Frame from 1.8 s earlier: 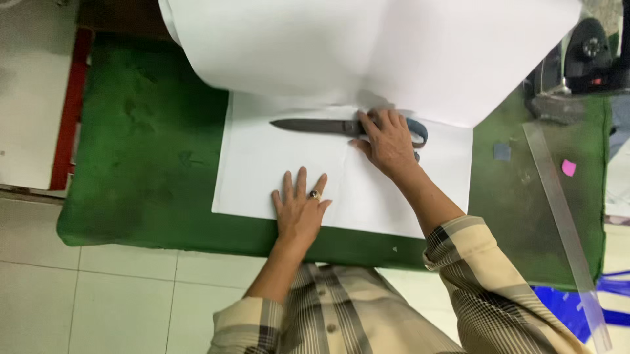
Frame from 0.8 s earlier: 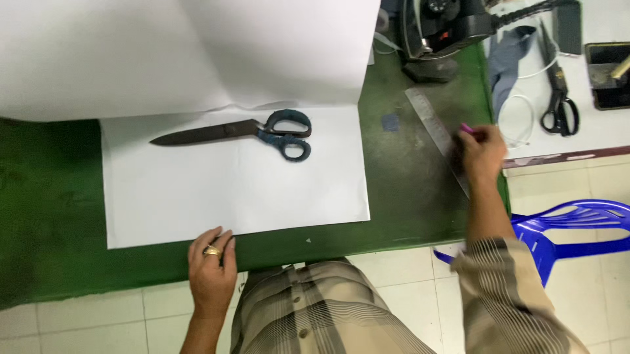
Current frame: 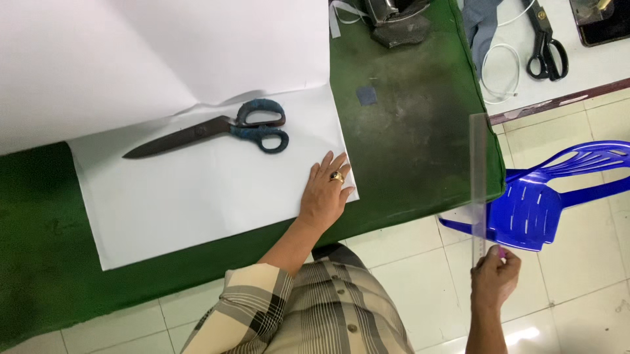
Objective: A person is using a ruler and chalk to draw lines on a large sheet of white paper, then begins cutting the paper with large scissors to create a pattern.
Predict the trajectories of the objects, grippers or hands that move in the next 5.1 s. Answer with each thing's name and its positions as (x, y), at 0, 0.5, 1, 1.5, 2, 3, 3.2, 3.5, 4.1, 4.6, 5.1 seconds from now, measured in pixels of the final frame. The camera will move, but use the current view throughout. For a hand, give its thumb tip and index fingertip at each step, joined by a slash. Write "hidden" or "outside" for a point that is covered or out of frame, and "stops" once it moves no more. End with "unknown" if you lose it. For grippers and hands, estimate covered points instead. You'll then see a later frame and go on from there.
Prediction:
long clear plastic ruler: (478, 192) (414, 164) (415, 129) (415, 129) (415, 129) (409, 133) (405, 123) (396, 137) (224, 199) (148, 257) (219, 243)
pink tailor's chalk: (501, 253) (456, 192) (425, 137) (425, 137) (425, 137) (422, 141) (422, 139) (422, 151) (294, 263) (353, 178) (370, 175)
left hand: (350, 188)/(349, 166) (357, 186)/(353, 161) (350, 183)/(350, 159) (341, 182)/(349, 162) (358, 187)/(349, 151) (358, 178)/(332, 130) (291, 183)/(284, 163) (240, 212)/(235, 208) (231, 259)/(239, 237) (122, 257)/(119, 260) (196, 248)/(186, 252)
right hand: (497, 247)/(495, 252) (450, 191)/(456, 189) (412, 144)/(441, 128) (335, 215)/(348, 188) (341, 226)/(352, 199) (411, 144)/(426, 133) (415, 143)/(434, 134) (416, 156)/(435, 155) (310, 260)/(316, 254) (368, 176)/(362, 177) (381, 178)/(380, 169)

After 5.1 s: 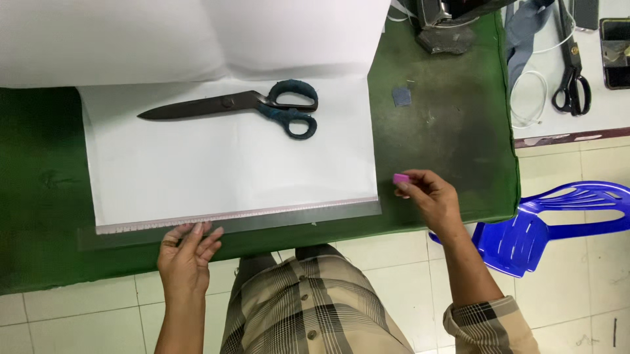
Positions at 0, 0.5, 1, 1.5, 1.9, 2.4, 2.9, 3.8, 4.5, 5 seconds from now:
long clear plastic ruler: (231, 225) (239, 228) (240, 236) (244, 237) (224, 238) (223, 238) (206, 239) (191, 237) (166, 238) (129, 240)
pink tailor's chalk: (401, 179) (379, 190) (378, 192) (375, 192) (375, 193) (362, 198) (349, 201) (299, 210) (253, 214) (223, 218)
left hand: (200, 227)/(189, 229) (205, 233)/(195, 234) (210, 243)/(200, 248) (210, 248)/(201, 252) (204, 243)/(194, 248) (208, 242)/(199, 247) (189, 242)/(180, 246) (173, 237)/(165, 241) (151, 238)/(143, 242) (118, 237)/(112, 242)
right hand: (402, 185)/(402, 176) (385, 194)/(380, 187) (387, 195)/(378, 187) (387, 193)/(376, 187) (384, 194)/(377, 188) (374, 196)/(366, 193) (367, 198)/(357, 194) (316, 208)/(311, 205) (273, 212)/(269, 209) (251, 214)/(247, 211)

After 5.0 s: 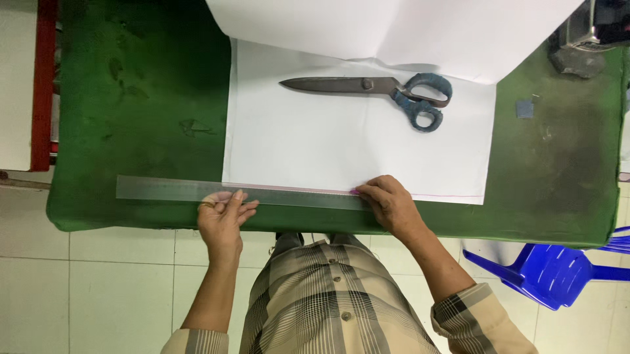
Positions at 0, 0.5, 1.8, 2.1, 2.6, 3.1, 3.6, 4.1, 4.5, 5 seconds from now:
long clear plastic ruler: (258, 195) (225, 190) (183, 180) (171, 189) (195, 214) (362, 240) (448, 237) (453, 237) stops
pink tailor's chalk: (355, 191) (335, 190) (234, 175) (176, 190) (292, 222) (499, 168) (495, 154) (489, 167) (492, 175) (479, 179)
left hand: (238, 191)/(228, 195) (206, 185)/(196, 189) (156, 174)/(149, 177) (140, 185)/(134, 184) (135, 197)/(159, 200) (364, 231)/(359, 227) (456, 238)/(440, 220) (460, 238)/(445, 221) stops
right hand: (362, 194)/(358, 190) (343, 192)/(337, 188) (240, 176)/(237, 175) (197, 190)/(177, 186) (299, 225)/(294, 217) (506, 171)/(500, 169) (501, 155)/(493, 155) (490, 172)/(488, 160) (492, 178)/(490, 169) (485, 180)/(479, 176)

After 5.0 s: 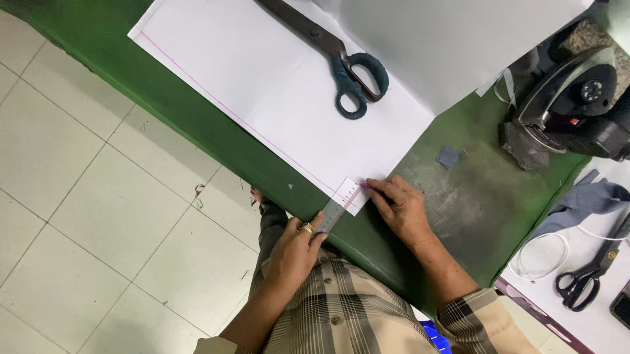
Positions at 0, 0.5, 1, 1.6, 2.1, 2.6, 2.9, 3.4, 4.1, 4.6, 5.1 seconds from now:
long clear plastic ruler: (319, 229) (297, 218) (293, 212) (261, 189) (259, 186) (231, 168) (228, 161) (230, 164) (193, 137) (195, 137) (183, 125)
pink tailor's chalk: (365, 185) (389, 186) (342, 167) (344, 157) (307, 140) (314, 134) (280, 118) (270, 114) (267, 102) (238, 84) (247, 85)
left hand: (322, 234)/(319, 212) (302, 224)/(298, 203) (298, 220)/(296, 196) (266, 195)/(264, 173) (264, 194)/(264, 172) (234, 175)/(233, 152) (231, 171)/(232, 150) (231, 171)/(233, 149) (194, 147)/(197, 120) (198, 144)/(201, 123) (184, 133)/(190, 116)
right hand: (370, 190)/(367, 181) (392, 192)/(394, 184) (344, 172)/(344, 163) (347, 161)/(347, 153) (310, 145)/(310, 136) (317, 138)/(316, 130) (281, 120)/(282, 110) (275, 122)/(272, 112) (267, 105)/(269, 97) (241, 89)/(241, 80) (248, 95)/(246, 86)

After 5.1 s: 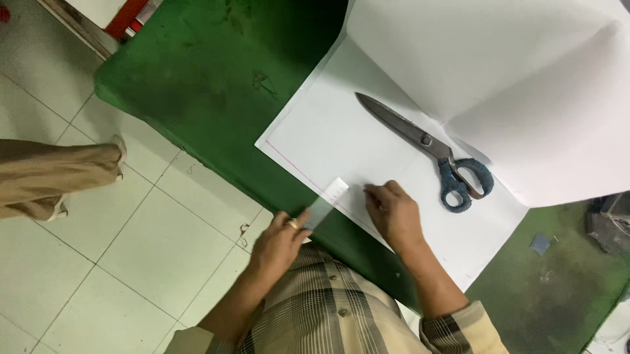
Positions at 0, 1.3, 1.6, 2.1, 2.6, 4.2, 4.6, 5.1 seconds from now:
long clear plastic ruler: (304, 224) (275, 202) (244, 181) (243, 174) (242, 175) (253, 186) (344, 214) (339, 214)
pink tailor's chalk: (366, 190) (320, 161) (334, 158) (300, 136) (293, 137) (406, 257) (471, 282) (478, 278)
left hand: (308, 234)/(307, 213) (276, 208)/(279, 187) (249, 186)/(253, 166) (246, 181)/(250, 160) (246, 180)/(251, 161) (198, 70)/(205, 78) (320, 187)/(316, 183) (315, 193)/(309, 189)
right hand: (367, 199)/(366, 191) (325, 168)/(322, 161) (337, 163)/(336, 156) (301, 140)/(302, 133) (298, 145)/(295, 140) (411, 261)/(413, 253) (471, 286)/(468, 279) (484, 287)/(484, 277)

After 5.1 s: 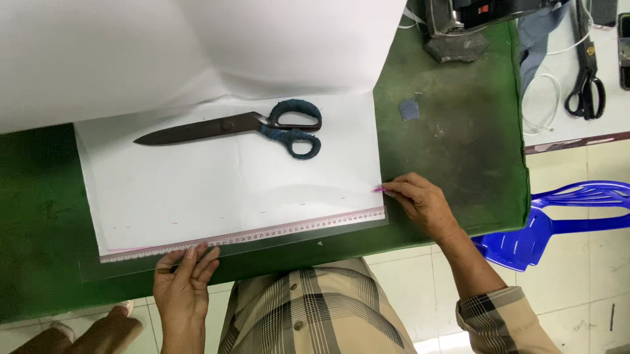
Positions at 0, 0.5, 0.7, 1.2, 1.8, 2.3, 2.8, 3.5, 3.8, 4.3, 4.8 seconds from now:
long clear plastic ruler: (234, 243) (238, 243) (228, 245) (224, 240) (202, 243) (180, 245) (149, 249) (122, 247) (96, 249) (72, 250) (45, 248)
pink tailor's chalk: (380, 190) (379, 192) (379, 194) (365, 198) (348, 202) (324, 206) (296, 211) (241, 219) (235, 219) (198, 226) (160, 230)
left hand: (192, 250)/(184, 252) (200, 251)/(189, 257) (199, 250)/(186, 259) (192, 247)/(181, 256) (171, 247)/(160, 254) (151, 249)/(140, 254) (124, 250)/(113, 257) (98, 248)/(92, 255) (69, 252)/(61, 259) (44, 252)/(35, 262) (19, 250)/(12, 257)
right hand: (390, 194)/(383, 186) (390, 195)/(382, 188) (389, 196)/(382, 190) (376, 201)/(369, 194) (357, 202)/(351, 202) (333, 207)/(327, 205) (305, 212)/(300, 210) (252, 220)/(245, 217) (244, 221)/(237, 219) (209, 227)/(200, 225) (171, 232)/(161, 229)

